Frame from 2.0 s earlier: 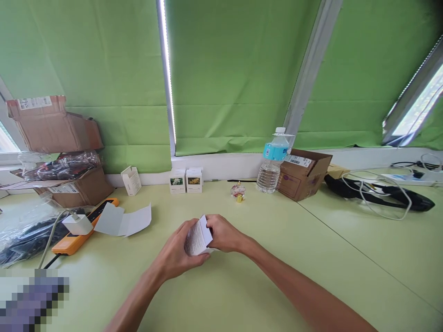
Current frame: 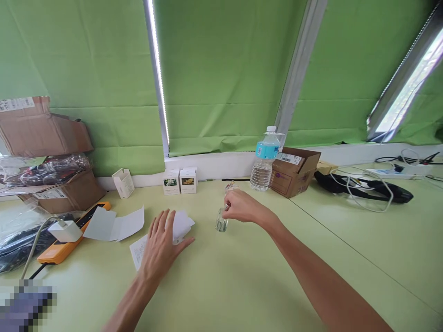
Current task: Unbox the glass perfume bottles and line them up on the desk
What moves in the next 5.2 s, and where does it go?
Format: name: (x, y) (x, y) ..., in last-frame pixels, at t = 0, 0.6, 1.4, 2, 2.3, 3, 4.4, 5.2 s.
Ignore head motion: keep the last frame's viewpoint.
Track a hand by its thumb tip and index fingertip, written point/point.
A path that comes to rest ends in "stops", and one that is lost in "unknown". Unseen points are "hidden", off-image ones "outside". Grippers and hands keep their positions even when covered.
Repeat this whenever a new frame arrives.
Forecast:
white printed perfume box: (143, 247) (155, 247) stops
clear glass perfume bottle: (221, 221) (202, 247) (205, 239) (206, 237) (207, 240) (206, 238) (237, 199) (236, 196)
silver bottle cap: (226, 208) (207, 229) (216, 211) (224, 231) stops
small bottle stopper: hidden hidden hidden hidden (202, 228) (228, 230) (232, 230) (232, 230)
left hand: (191, 237)/(178, 214) (206, 250)/(207, 240) (204, 246)/(203, 236) (203, 243)/(202, 234) (204, 243)/(203, 237) (205, 244)/(201, 237) (199, 244)/(198, 238) (200, 245)/(199, 240)
right hand: (231, 215)/(237, 215) (212, 234)/(217, 239) (215, 218)/(216, 216) (218, 230)/(217, 221) (204, 231)/(206, 232) (236, 238)/(231, 232) (240, 200)/(240, 200) (240, 198)/(237, 191)

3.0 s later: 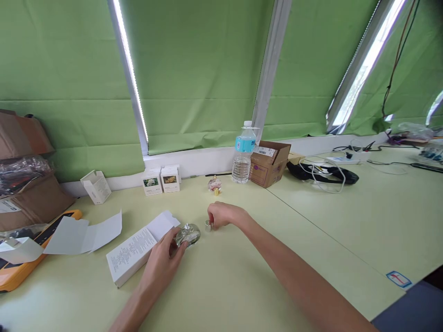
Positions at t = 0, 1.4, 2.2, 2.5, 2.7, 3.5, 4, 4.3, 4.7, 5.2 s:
clear glass perfume bottle: (188, 235) (219, 193) stops
silver bottle cap: (208, 226) (208, 226) (208, 226) (208, 226) (208, 226) (206, 225) (215, 194) stops
small bottle stopper: (211, 224) (215, 224) (215, 224) (215, 224) (215, 224) (215, 224) (215, 224) (215, 224) (216, 223) (225, 197)
right hand: (218, 231)/(214, 225) (222, 194)/(222, 194) (222, 191)/(219, 186) (222, 191)/(219, 188) (222, 191)/(220, 189) (210, 232)/(206, 225) (218, 199)/(217, 193) (216, 200)/(218, 200) (216, 225)/(218, 222) (222, 199)/(223, 197)

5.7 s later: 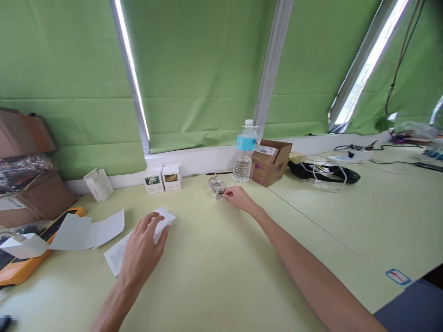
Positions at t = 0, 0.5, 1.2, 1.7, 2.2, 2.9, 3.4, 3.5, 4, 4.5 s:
white printed perfume box: (120, 254) (160, 243) (163, 259) stops
white folded cardboard insert: (163, 219) (176, 225) (197, 207) (185, 223) (157, 212) (99, 209) (86, 228) (87, 227) (94, 226) (88, 227)
left hand: (168, 230)/(164, 221) (172, 241)/(163, 221) (181, 234)/(170, 213) (164, 225)/(167, 224) (137, 214)/(124, 210) (115, 214)/(92, 209) (111, 226)/(81, 221) (109, 224)/(80, 219) (86, 228)/(73, 217) (126, 226)/(124, 216)
right hand: (223, 196)/(224, 201) (193, 217)/(188, 218) (211, 187)/(208, 192) (205, 193)/(196, 191) (188, 214)/(187, 212) (185, 217)/(180, 213) (187, 219)/(180, 218) (187, 219)/(181, 218) stops

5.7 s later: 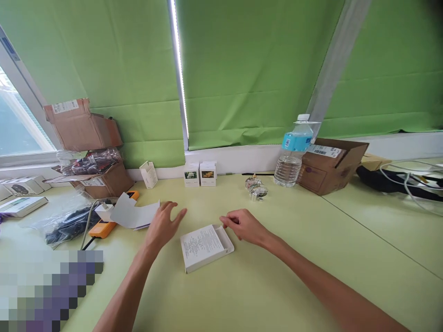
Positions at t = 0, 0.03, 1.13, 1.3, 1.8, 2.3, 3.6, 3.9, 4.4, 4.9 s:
white printed perfume box: (203, 247) (203, 247) (198, 208) (189, 200) (172, 184) (158, 170) (157, 174) stops
white printed perfume box: (192, 176) (192, 176) (192, 176) (192, 176) (192, 176) (192, 176) (212, 235) (207, 234) (214, 239) (211, 231)
left hand: (184, 211)/(179, 206) (188, 212)/(183, 207) (197, 218)/(194, 216) (187, 211)/(183, 212) unknown
right hand: (222, 218)/(227, 232) (221, 222)/(226, 235) (221, 220)/(215, 206) (218, 228)/(211, 220) (215, 228)/(209, 228) (217, 224)/(212, 225) (221, 216)/(213, 223) (217, 225)/(211, 221) (225, 239)/(213, 226) (226, 223)/(224, 217)

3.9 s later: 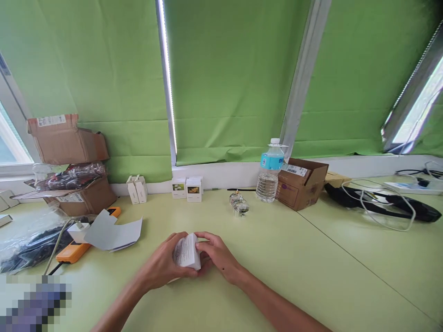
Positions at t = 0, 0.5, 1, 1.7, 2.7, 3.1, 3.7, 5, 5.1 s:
white printed perfume box: (187, 253) (193, 258) (192, 250) (191, 249) (191, 252) (192, 254) (193, 256) stops
left hand: (195, 273)/(191, 240) (203, 280)/(199, 246) (198, 264)/(190, 237) (200, 265)/(193, 238) (200, 270)/(195, 240) (200, 273)/(197, 242) (201, 275)/(199, 245) (206, 283)/(203, 244) (204, 280)/(201, 243)
right hand: (196, 243)/(191, 238) (203, 257)/(194, 244) (206, 241)/(205, 234) (204, 251)/(200, 250) (207, 254)/(203, 256) (208, 255)/(217, 259) (207, 263)/(209, 265) (201, 268)/(206, 270) (203, 266)/(204, 268)

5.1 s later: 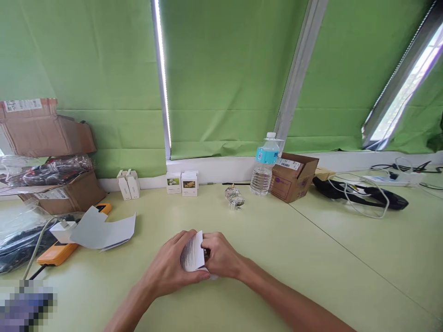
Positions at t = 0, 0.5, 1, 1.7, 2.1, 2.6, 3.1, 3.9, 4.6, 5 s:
white printed perfume box: (193, 254) (186, 249) (157, 256) stops
clear glass perfume bottle: hidden (199, 242) (203, 242) (200, 252) (199, 247) stops
silver bottle cap: (206, 253) (213, 234) (217, 232) (210, 234) (223, 222) (234, 244) (237, 247) (237, 247) (237, 247) hidden
small bottle stopper: hidden hidden hidden hidden hidden (249, 272) (249, 272) (250, 249) (251, 245) hidden
left hand: (205, 274)/(201, 237) (195, 265)/(192, 237) (201, 255)/(199, 232) (201, 256)/(205, 240) (200, 252)/(200, 239) (206, 258)/(206, 237) (202, 255)/(202, 235) (200, 251)/(197, 235) (200, 254)/(196, 239) (200, 254)/(196, 239)
right hand: (202, 260)/(205, 262) (210, 242)/(207, 242) (217, 237)/(222, 241) (208, 238)/(207, 232) (221, 228)/(219, 226) (238, 257)/(233, 248) (250, 271)/(253, 256) (250, 257)/(246, 258) (250, 251)/(247, 248) unknown

